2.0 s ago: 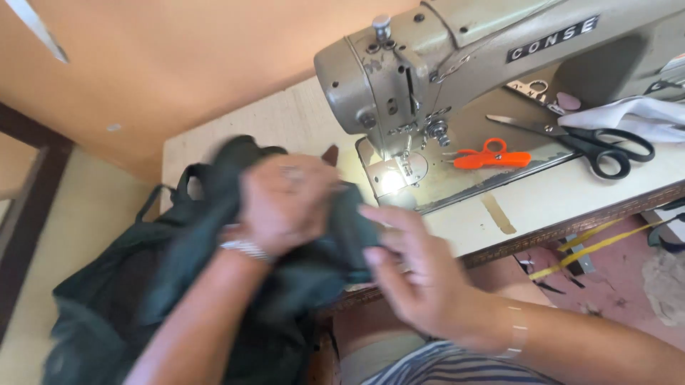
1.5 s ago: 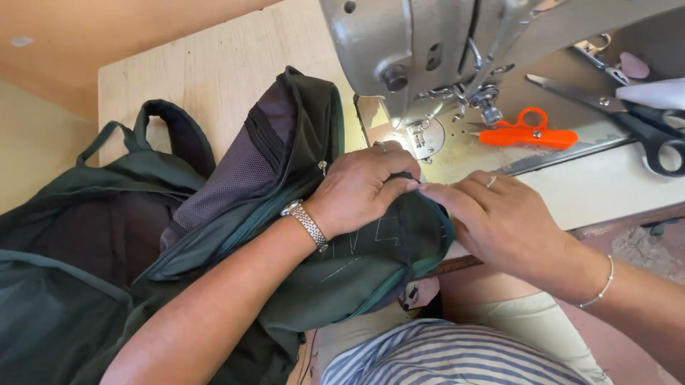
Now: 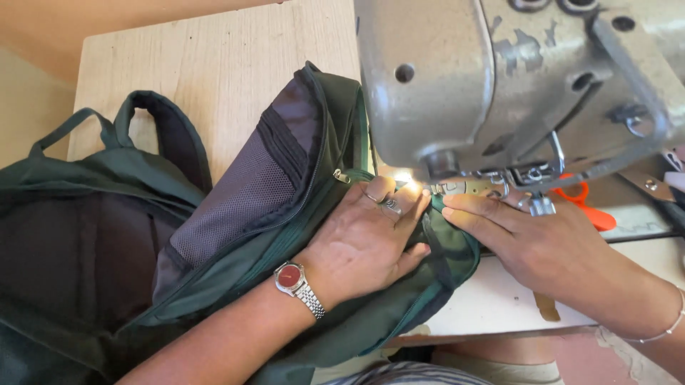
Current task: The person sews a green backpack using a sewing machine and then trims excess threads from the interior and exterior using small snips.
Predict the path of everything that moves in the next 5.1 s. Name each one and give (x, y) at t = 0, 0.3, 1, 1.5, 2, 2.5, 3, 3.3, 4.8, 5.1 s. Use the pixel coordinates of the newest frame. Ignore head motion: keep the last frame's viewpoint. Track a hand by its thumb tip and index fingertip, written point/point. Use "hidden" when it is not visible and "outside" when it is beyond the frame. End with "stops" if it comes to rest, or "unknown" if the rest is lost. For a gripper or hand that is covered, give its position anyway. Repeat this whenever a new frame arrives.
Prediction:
dark green backpack: (209, 251) (211, 234) (214, 211) (193, 225) (201, 228) (202, 226) (205, 227) (212, 227) (207, 235) (206, 242)
left hand: (425, 253)/(422, 195) (423, 240)/(415, 184) (408, 230)/(435, 192) (387, 267)/(448, 248) (404, 295)/(417, 226) (409, 299)/(429, 207) (409, 293)/(430, 207) (410, 291)/(434, 206) (412, 294)/(440, 216) (412, 293)/(442, 214)
right hand: (505, 219)/(455, 209) (493, 214)/(447, 198) (475, 229)/(439, 214) (461, 242)/(454, 241) (460, 240)/(433, 231) (456, 237)/(431, 230) (463, 238)/(434, 229) (469, 241)/(439, 230) (505, 257)/(492, 225) unknown

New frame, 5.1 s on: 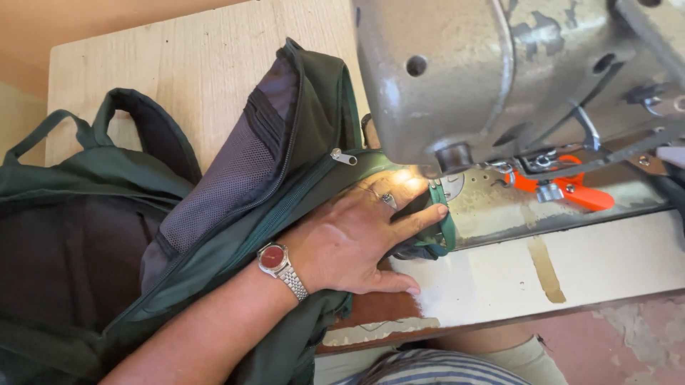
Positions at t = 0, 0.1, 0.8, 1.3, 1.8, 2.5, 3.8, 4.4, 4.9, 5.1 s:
dark green backpack: (203, 257) (199, 262) (193, 282) (188, 292) (190, 284) (189, 279) (197, 276) (202, 273) (199, 267) (198, 267)
left hand: (417, 290)/(442, 208) (417, 292)/(440, 209) (419, 270)/(420, 275) (420, 260)/(420, 232) (423, 245)/(411, 225) (415, 220)/(419, 209) (446, 254)/(454, 257) (430, 274)/(431, 226) (429, 269)/(445, 213) (430, 270)/(441, 216)

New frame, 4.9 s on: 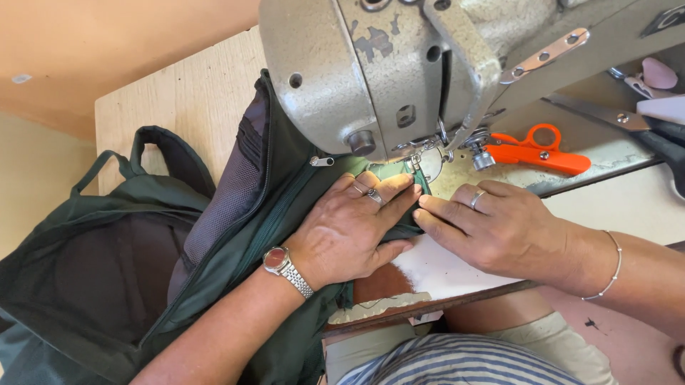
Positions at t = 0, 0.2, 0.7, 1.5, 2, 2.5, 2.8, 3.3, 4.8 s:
dark green backpack: (203, 255) (203, 255) (207, 255) (210, 258) (193, 269) (197, 271) (197, 268) (200, 269) (199, 263)
left hand: (407, 243)/(415, 190) (408, 244)/(412, 194) (400, 246)/(415, 196) (407, 241)/(407, 178) (392, 235)/(389, 220) (397, 220)/(397, 214) (393, 223)/(400, 215) (414, 241)/(412, 239) (408, 248)/(412, 198)
right hand: (434, 221)/(423, 212) (434, 219)/(423, 213) (429, 222)/(419, 218) (432, 185)/(423, 197) (430, 197)/(421, 197) (423, 199)/(431, 196) (443, 181)/(432, 189) (438, 230)/(428, 223) (443, 230)/(430, 224)

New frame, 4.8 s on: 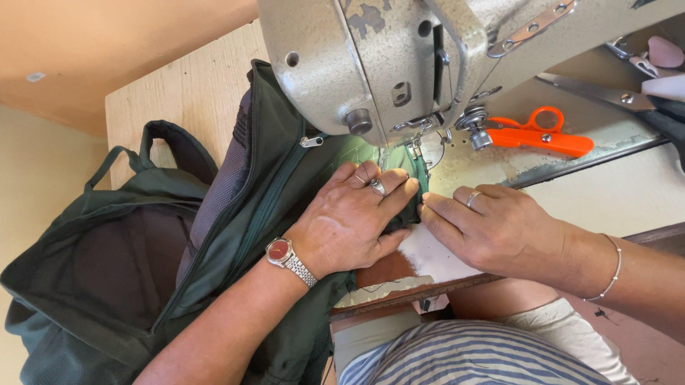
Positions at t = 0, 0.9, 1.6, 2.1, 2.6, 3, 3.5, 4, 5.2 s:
left hand: (409, 233)/(412, 183) (408, 232)/(418, 188) (403, 236)/(415, 187) (406, 241)/(413, 186) (406, 242)/(414, 185) (406, 242)/(412, 184) (411, 218)/(413, 168) (392, 214)/(399, 189) (416, 213)/(414, 210)
right hand: (442, 214)/(429, 208) (440, 217)/(429, 212) (446, 176)/(445, 175) (446, 184)/(420, 178) (452, 185)/(428, 180) (437, 209)/(430, 179) (436, 198)/(423, 160) (443, 168)/(427, 163) (433, 191)/(433, 188)

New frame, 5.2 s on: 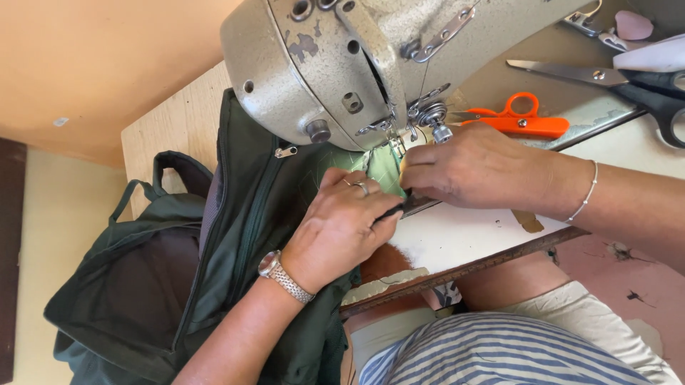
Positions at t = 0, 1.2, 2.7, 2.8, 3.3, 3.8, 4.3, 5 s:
left hand: (398, 209)/(396, 206) (406, 249)/(397, 188) (403, 254)/(404, 178) (404, 254)/(404, 177) (416, 242)/(401, 170) (414, 238)/(403, 187) (410, 240)/(404, 187) (414, 230)/(400, 172)
right hand: (416, 186)/(416, 184) (429, 207)/(424, 200) (418, 210)/(417, 207) (417, 206)/(418, 205) (420, 198)/(427, 194) (429, 216)/(423, 199) (424, 218)/(419, 196) (417, 202)/(424, 190)

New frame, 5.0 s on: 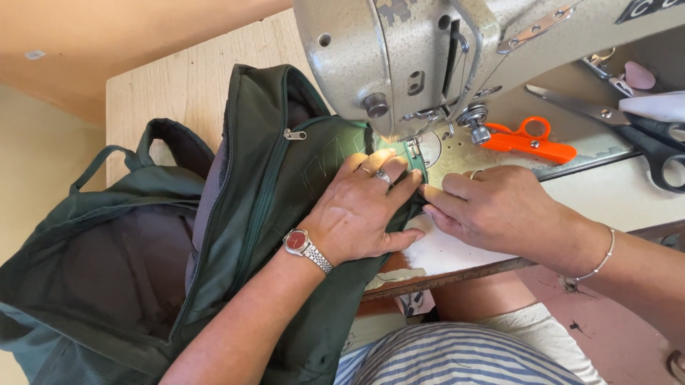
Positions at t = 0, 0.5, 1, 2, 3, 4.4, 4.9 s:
dark green backpack: (211, 244) (209, 249) (211, 241) (216, 245) (218, 245) (252, 179) (216, 248)
left hand: (420, 233)/(416, 174) (424, 230)/(411, 190) (423, 230)/(407, 190) (423, 223)/(415, 193) (427, 192)/(397, 174) (417, 192)/(391, 142) (417, 194)/(388, 147)
right hand: (428, 205)/(436, 194) (439, 174)/(430, 167) outside (424, 227)/(433, 193) (420, 212)/(431, 163) outside unknown

